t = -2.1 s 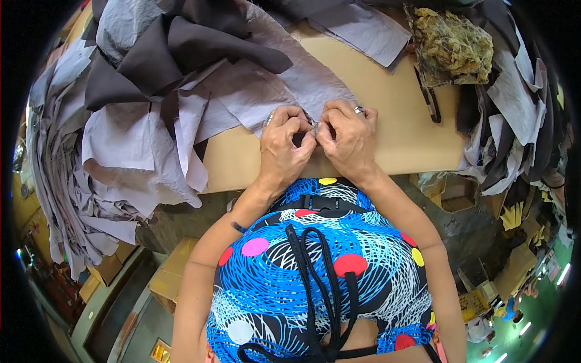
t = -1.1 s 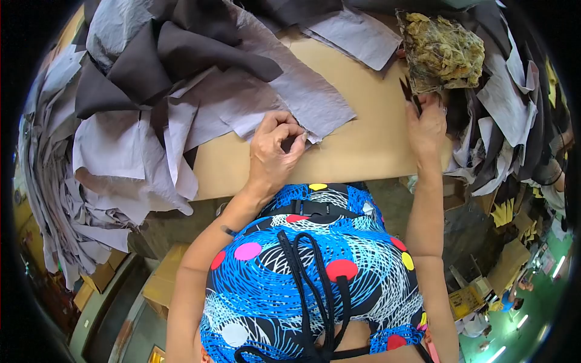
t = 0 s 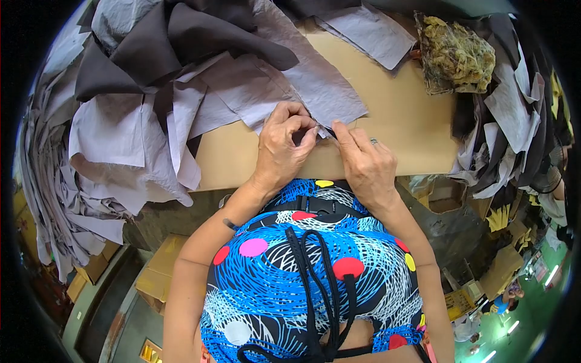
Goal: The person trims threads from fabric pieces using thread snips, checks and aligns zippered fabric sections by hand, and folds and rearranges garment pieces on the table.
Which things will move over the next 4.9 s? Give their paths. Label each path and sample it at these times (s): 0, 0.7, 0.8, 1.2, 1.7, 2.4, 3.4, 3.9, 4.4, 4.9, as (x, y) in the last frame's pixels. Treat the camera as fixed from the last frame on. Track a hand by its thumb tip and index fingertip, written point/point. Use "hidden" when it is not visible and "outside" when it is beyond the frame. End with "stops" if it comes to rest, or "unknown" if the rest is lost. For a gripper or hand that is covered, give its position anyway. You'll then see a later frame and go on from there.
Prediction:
black thread snips: (338, 137) (332, 132) (331, 130) (330, 124) (331, 131) (386, 105) (398, 114) stops
left hand: (314, 131)/(311, 126) (314, 132)/(313, 126) (314, 132)/(313, 126) (313, 134)/(312, 129) (315, 132)/(313, 128) (314, 132)/(311, 127) (307, 142)/(323, 128) (304, 128)/(321, 117) (303, 146)/(321, 127) (309, 148)/(328, 128)
right hand: (346, 146)/(338, 122) (342, 143)/(335, 115) (340, 142)/(333, 114) (338, 136)/(331, 106) (340, 142)/(333, 116) (375, 110)/(387, 83) (347, 91)/(336, 61) (345, 90)/(338, 60) (347, 91)/(332, 62) (351, 92)/(332, 63)

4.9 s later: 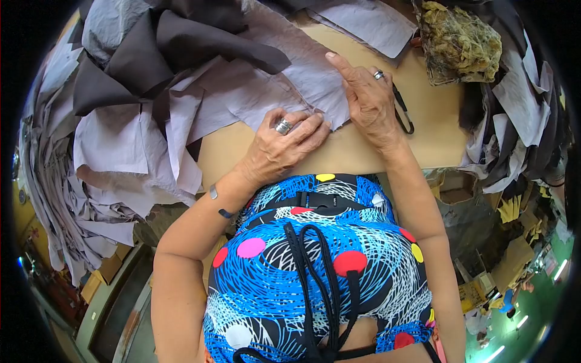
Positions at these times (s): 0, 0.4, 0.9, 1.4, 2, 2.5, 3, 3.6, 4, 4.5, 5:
black thread snips: (401, 109) (401, 109) (401, 109) (401, 109) (399, 100) (331, 124) (320, 113) (313, 111) (294, 95) (277, 76) (274, 73)
lavender seamed fabric piece: (290, 85) (290, 85) (290, 85) (291, 85) (294, 87) (296, 87) (296, 86) (297, 86) (290, 83) (280, 89) (277, 92)
left hand: (310, 146)/(328, 125) (310, 149)/(328, 126) (304, 144)/(319, 121) (307, 142)/(320, 117) (311, 154)/(330, 129) (310, 152)/(330, 130) (311, 154)/(329, 131) (310, 156)/(323, 140) (309, 157)/(319, 144) (313, 155)/(328, 139) (248, 79)/(259, 63)
right hand: (350, 86)/(327, 57) (350, 85)/(329, 55) (341, 79)/(326, 49) (337, 69)/(311, 43) (392, 104)/(397, 85) (347, 126)/(332, 103) (338, 119)/(322, 97) (332, 117)/(315, 94) (316, 101)/(298, 77) (291, 76)/(282, 67) (294, 75)/(278, 63)

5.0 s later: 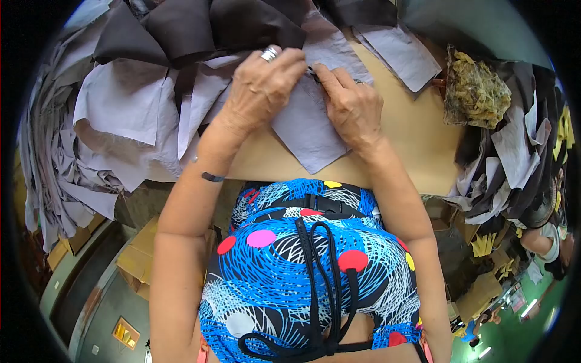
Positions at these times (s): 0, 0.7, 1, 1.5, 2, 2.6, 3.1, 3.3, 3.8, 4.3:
black thread snips: (316, 78) (314, 79) (316, 78) (316, 78) (306, 75) (329, 61) (350, 49) (397, 97) (417, 114) (417, 114)
lavender seamed fabric piece: (309, 95) (304, 90) (306, 89) (300, 90) (293, 88) (292, 87) (313, 90) (313, 93) (322, 94) (325, 96)
left hand: (285, 76)/(300, 64) (212, 5)/(214, 4) (263, 70)/(272, 61) (319, 144)/(338, 128) (322, 147)/(336, 134) (325, 147)/(340, 137) (319, 144)/(333, 134) (308, 137)/(322, 128) (318, 124)/(338, 118) (318, 133)/(338, 123)
right hand: (328, 84)/(317, 69) (326, 88)/(314, 68) (326, 86)/(316, 67) (326, 82)/(315, 70) (312, 82)/(306, 66) (302, 52)/(301, 38) (351, 57)/(347, 38) (391, 99)/(398, 79) (372, 106)/(378, 75) (373, 95)/(379, 62)

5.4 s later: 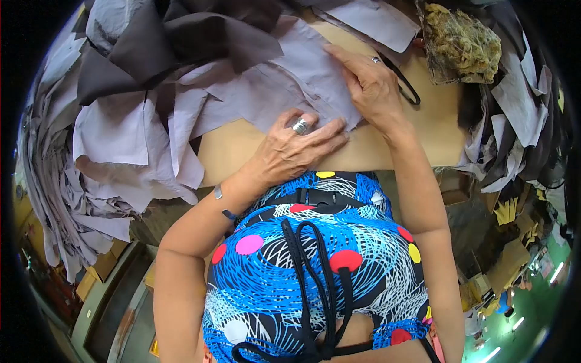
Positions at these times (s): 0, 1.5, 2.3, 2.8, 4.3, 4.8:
lavender seamed fabric piece: (300, 87) (303, 90) (303, 91) (305, 92) (310, 97) (307, 97)
left hand: (318, 152)/(342, 133) (298, 136)/(319, 120) (286, 120)/(304, 103) (292, 126)/(307, 112) (300, 132)/(336, 115) (279, 111)/(301, 88)
right hand: (346, 68)/(327, 45) (341, 71)/(320, 46) (327, 62)/(310, 24) (327, 69)/(303, 33) (329, 67)/(303, 36) (317, 58)/(292, 23)

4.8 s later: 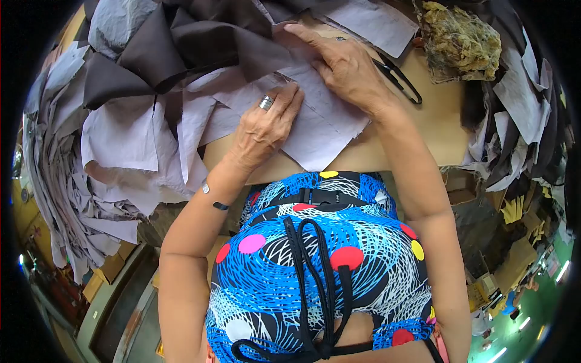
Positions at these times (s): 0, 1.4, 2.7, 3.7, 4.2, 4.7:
black thread snips: (399, 79) (399, 79) (399, 79) (393, 76) (334, 91) (316, 89)
lavender seamed fabric piece: (309, 100) (307, 101) (317, 122) (319, 113) stops
dark charcoal fabric piece: (175, 48) (175, 48) (193, 60) (180, 56) stops
left hand: (282, 114)/(303, 91) (274, 109)/(289, 93) (286, 96)/(307, 78) (265, 106)/(277, 90) (299, 129)/(314, 105) (302, 131)/(315, 108)
right hand: (317, 61)/(291, 27) (317, 43)/outside (330, 67)/(308, 36) (403, 88)/(411, 64) (334, 100)/(325, 78) (325, 91)/(326, 82)

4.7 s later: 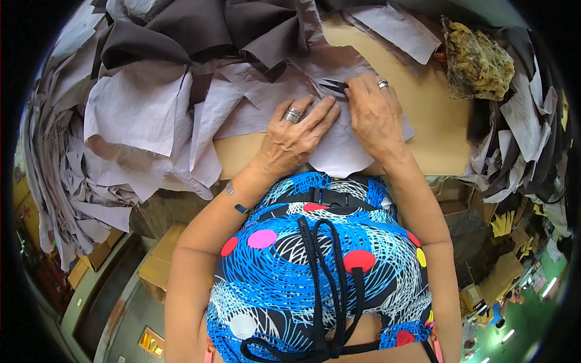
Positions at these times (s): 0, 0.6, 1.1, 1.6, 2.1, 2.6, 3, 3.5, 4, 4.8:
black thread snips: (342, 88) (334, 100) (337, 92) (320, 78) (313, 68) (349, 69) (374, 72) (400, 77) (421, 87) (421, 87)
lavender seamed fabric piece: (339, 116) (336, 119) (337, 120) (336, 122) (338, 126) (338, 130) (337, 132) (338, 117) (334, 119) (341, 116)
dark charcoal fabric piece: (211, 29) (211, 29) (211, 29) (211, 29) (211, 29) (211, 29) (211, 29) (211, 29) (211, 29) (191, 17)
left hand: (319, 128)/(335, 107) (315, 130)/(331, 108) (317, 129)/(331, 109) (314, 131)/(328, 114) (318, 133)/(327, 119) (317, 131)/(326, 118) (319, 131)/(328, 117) (293, 117)/(317, 100) (280, 135)/(300, 104) (234, 101)/(243, 79)
right hand: (347, 91)/(349, 83) (337, 107)/(331, 75) (340, 102)/(337, 78) (329, 89)/(320, 64) (317, 73)/(311, 48) (318, 80)/(311, 54) (316, 84)/(311, 57) (400, 85)/(405, 64) (345, 63)/(355, 22) (395, 43)/(385, 4)

